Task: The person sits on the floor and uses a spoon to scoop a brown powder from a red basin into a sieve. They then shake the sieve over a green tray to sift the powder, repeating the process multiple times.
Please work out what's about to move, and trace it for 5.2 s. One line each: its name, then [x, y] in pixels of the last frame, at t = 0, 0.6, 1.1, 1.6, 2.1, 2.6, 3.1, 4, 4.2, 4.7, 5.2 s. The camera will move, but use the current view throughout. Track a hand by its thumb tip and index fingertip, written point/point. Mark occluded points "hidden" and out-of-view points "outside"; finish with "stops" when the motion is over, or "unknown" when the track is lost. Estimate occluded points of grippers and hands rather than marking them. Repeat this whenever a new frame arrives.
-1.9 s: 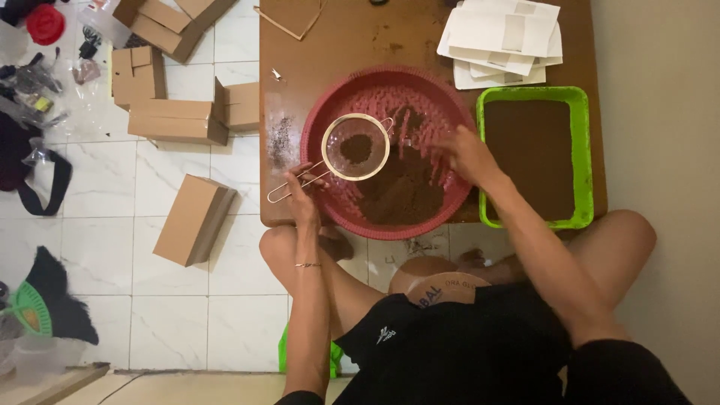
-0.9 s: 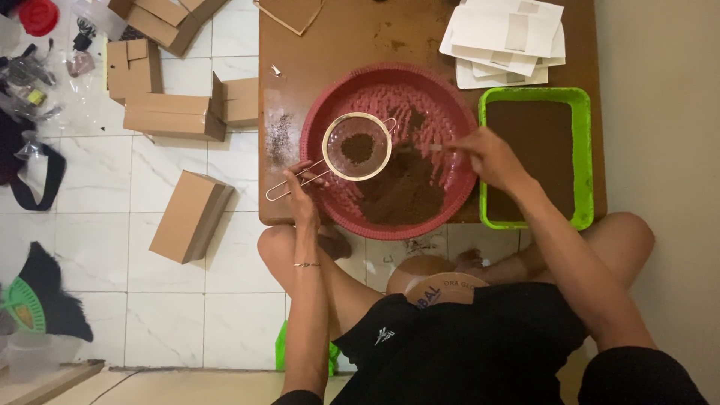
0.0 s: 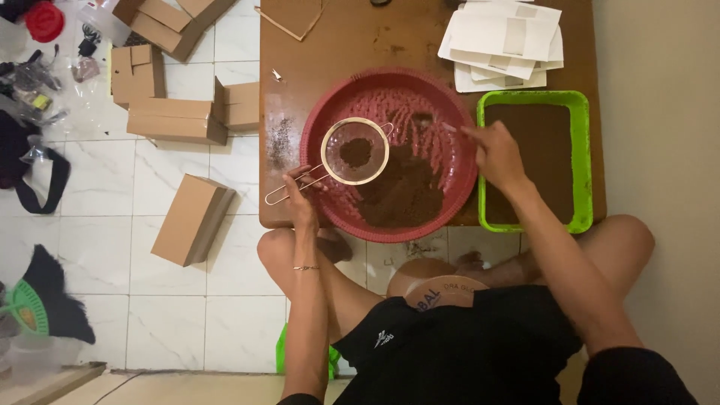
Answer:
metal spoon: [446, 126] [440, 145] [424, 166] [430, 152] [425, 112] [421, 151] [414, 146] [417, 164] [425, 144] [439, 138] [440, 164]
right hand: [477, 142]/[462, 130] [474, 157]/[460, 148] [465, 170]/[447, 163] [470, 159]/[451, 151] [444, 130]/[430, 117] [446, 157]/[427, 149] [428, 148]/[415, 147] [452, 164]/[432, 159] [463, 155]/[449, 147] [461, 149]/[450, 142] [463, 174]/[457, 168]

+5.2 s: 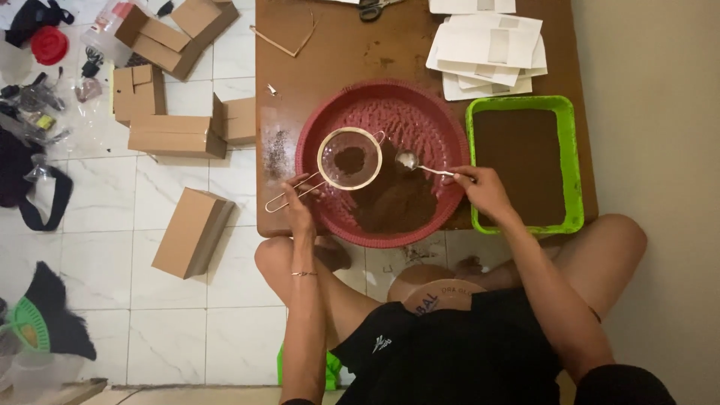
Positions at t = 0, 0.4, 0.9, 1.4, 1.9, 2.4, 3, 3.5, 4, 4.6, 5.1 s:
metal mesh sieve with wire handle: [350, 159] [358, 155] [370, 162] [392, 161] [405, 173] [388, 192] [388, 198] [384, 197] [390, 196] [378, 184] [364, 183]
metal spoon: [430, 170] [440, 181] [442, 191] [438, 204] stops
left hand: [278, 184]/[304, 174] [287, 186]/[312, 176] [300, 188]/[324, 183] [328, 197]/[345, 187] [342, 208]/[358, 195] [319, 231]/[341, 219] [314, 236]/[343, 232] [314, 238]/[338, 225] [321, 237]/[343, 219] [319, 233]/[336, 214] [312, 234]/[332, 222]
right hand: [454, 180]/[448, 174] [457, 193]/[450, 185] [456, 218]/[469, 190] [545, 264]/[540, 249] [522, 277]/[512, 265] [472, 247]/[469, 240] [470, 232]/[475, 229] [478, 226]/[485, 227] [477, 229]/[480, 224] [432, 253]/[430, 251] [491, 236]/[490, 249]

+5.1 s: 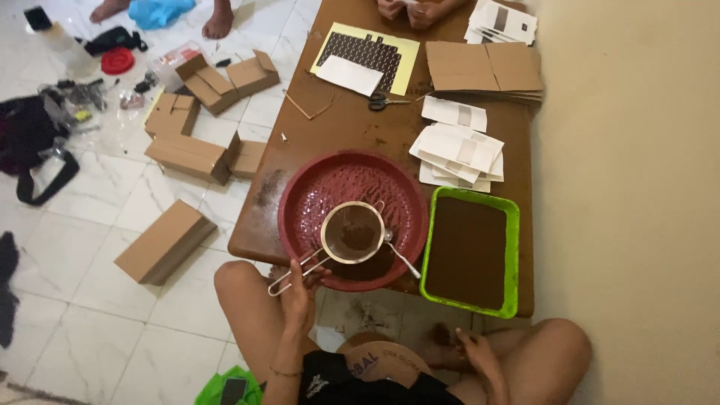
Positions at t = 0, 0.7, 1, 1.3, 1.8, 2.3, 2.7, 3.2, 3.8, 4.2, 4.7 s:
metal mesh sieve with wire handle: [352, 233] [353, 239] [353, 233] [353, 238] [368, 250] [365, 222] [349, 227] [367, 239] [461, 246] [475, 240] [477, 243]
left hand: [292, 262]/[314, 260] [292, 257]/[311, 256] [293, 254]/[314, 254] [293, 257]/[313, 250] [306, 261]/[324, 258] [300, 229]/[322, 240] [287, 241]/[302, 252] [299, 235]/[318, 249] [399, 223]/[410, 238] [412, 214]/[421, 233] [420, 213]/[429, 231]
right hand: [459, 331]/[456, 345] [512, 336]/[518, 346] [506, 303]/[501, 304] [475, 303]/[473, 294] [420, 295]/[416, 286] [434, 287]/[430, 279] [435, 304]/[431, 297] [446, 287]/[441, 279] [494, 254]/[495, 235] [509, 254]/[504, 232] [513, 263]/[502, 237]

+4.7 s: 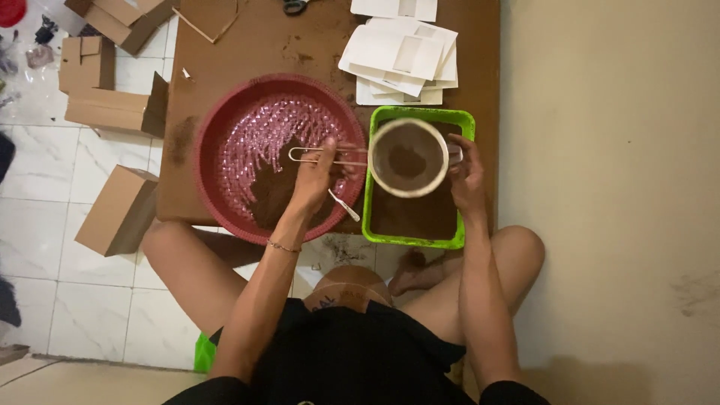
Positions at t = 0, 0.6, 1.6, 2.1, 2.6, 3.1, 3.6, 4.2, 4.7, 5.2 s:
metal mesh sieve with wire handle: [408, 158] [411, 153] [404, 152] [399, 157] [401, 152] [423, 142] [436, 128] [422, 122] [404, 124] [403, 131]
left hand: [333, 136]/[351, 155] [333, 139]/[356, 146] [334, 126]/[350, 146] [324, 128]/[340, 154] [325, 125]/[341, 147] [344, 110]/[367, 123] [359, 93]/[381, 106] [346, 95]/[365, 106] [325, 102]/[348, 111] [326, 107]/[348, 118]
right hand: [456, 171]/[452, 136] [459, 167]/[456, 135] [453, 164]/[451, 130] [444, 170]/[442, 132] [447, 167]/[441, 130] [471, 156]/[468, 123] [489, 138]/[483, 113] [473, 133]/[472, 117] [462, 139]/[456, 118] [450, 144]/[449, 119]

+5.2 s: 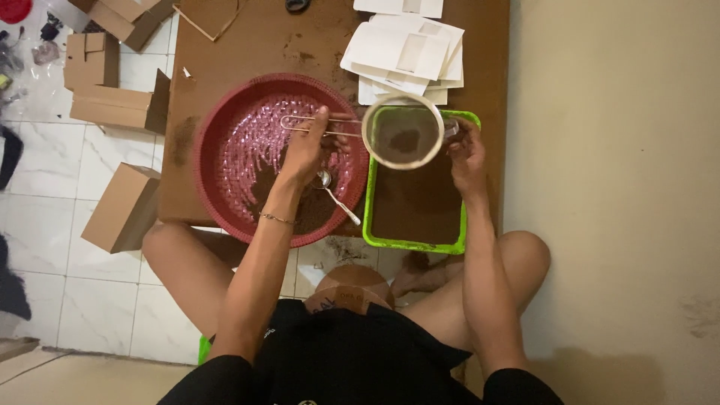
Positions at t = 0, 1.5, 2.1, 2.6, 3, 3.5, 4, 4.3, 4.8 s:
metal mesh sieve with wire handle: [403, 130] [445, 153] [452, 157] [452, 159] [446, 150] [446, 152] [451, 150] stops
left hand: [322, 106]/[346, 117] [363, 124]/[385, 131] [369, 128]/[394, 134] [367, 127]/[392, 135] [361, 124]/[386, 130] [361, 125]/[385, 132] [367, 126]/[390, 130] stops
right hand: [451, 145]/[453, 117] [506, 165]/[494, 129] [518, 157]/[509, 134] [510, 162]/[509, 132] [515, 170]/[509, 133] [508, 166]/[506, 133] [515, 162]/[503, 133] [513, 168]/[504, 133] [511, 155]/[502, 132]

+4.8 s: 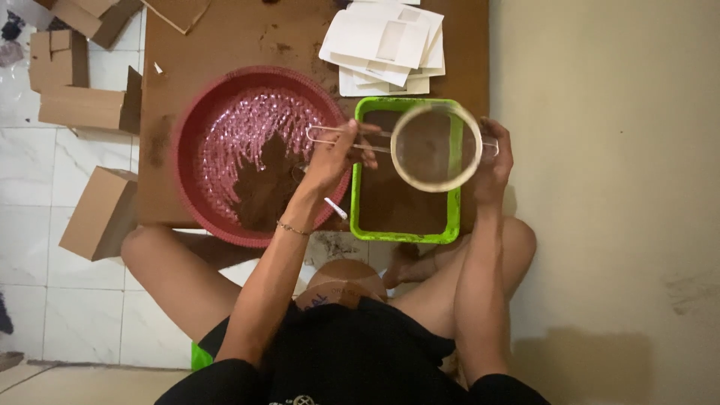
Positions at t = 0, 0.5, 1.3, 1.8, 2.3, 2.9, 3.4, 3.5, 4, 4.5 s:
metal mesh sieve with wire handle: [436, 146] [431, 142] [414, 146] [403, 147] [387, 156] [300, 172] [256, 181] [270, 183] [265, 175] [263, 163]
left hand: [352, 120]/[377, 124] [346, 118]/[371, 123] [333, 125]/[357, 136] [335, 138]/[353, 145] [314, 166]/[333, 161] [220, 178]/[248, 174] [179, 200]/[203, 210] [192, 196]/[223, 188] [189, 183]/[215, 189] [196, 183]/[220, 181]
right hand: [496, 144]/[487, 121] [486, 146]/[482, 115] [468, 154]/[466, 121] [452, 148]/[452, 124] [441, 201]/[439, 181] [424, 291]/[394, 286] [452, 305]/[421, 301] [472, 319]/[437, 314] [348, 243]/[343, 244] [356, 212]/[367, 200]

